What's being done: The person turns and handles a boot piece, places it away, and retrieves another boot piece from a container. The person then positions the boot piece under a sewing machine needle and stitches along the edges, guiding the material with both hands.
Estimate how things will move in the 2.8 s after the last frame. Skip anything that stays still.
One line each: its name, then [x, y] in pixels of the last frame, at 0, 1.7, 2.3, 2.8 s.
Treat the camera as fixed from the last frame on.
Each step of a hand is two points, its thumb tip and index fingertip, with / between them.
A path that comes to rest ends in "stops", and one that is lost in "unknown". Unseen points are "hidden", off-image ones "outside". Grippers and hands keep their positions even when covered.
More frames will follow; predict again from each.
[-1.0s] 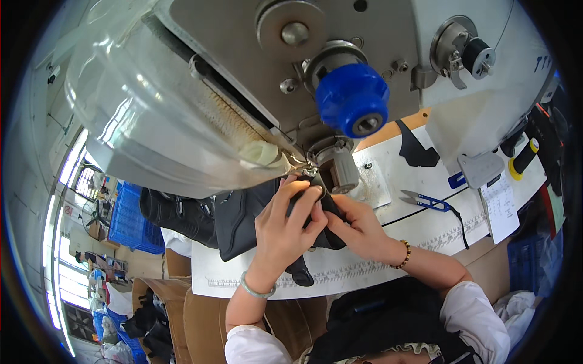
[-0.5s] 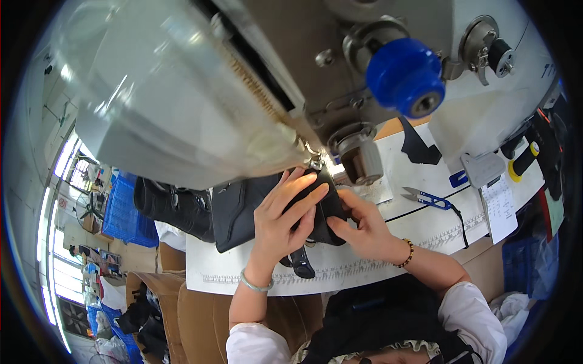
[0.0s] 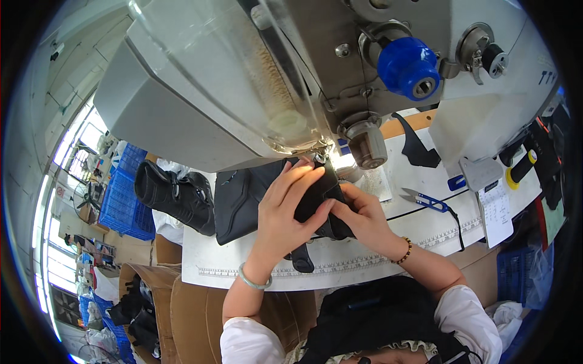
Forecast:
left hand: [320, 199]/[321, 174] [322, 188]/[327, 176] [322, 186]/[324, 172] [315, 182]/[315, 175]

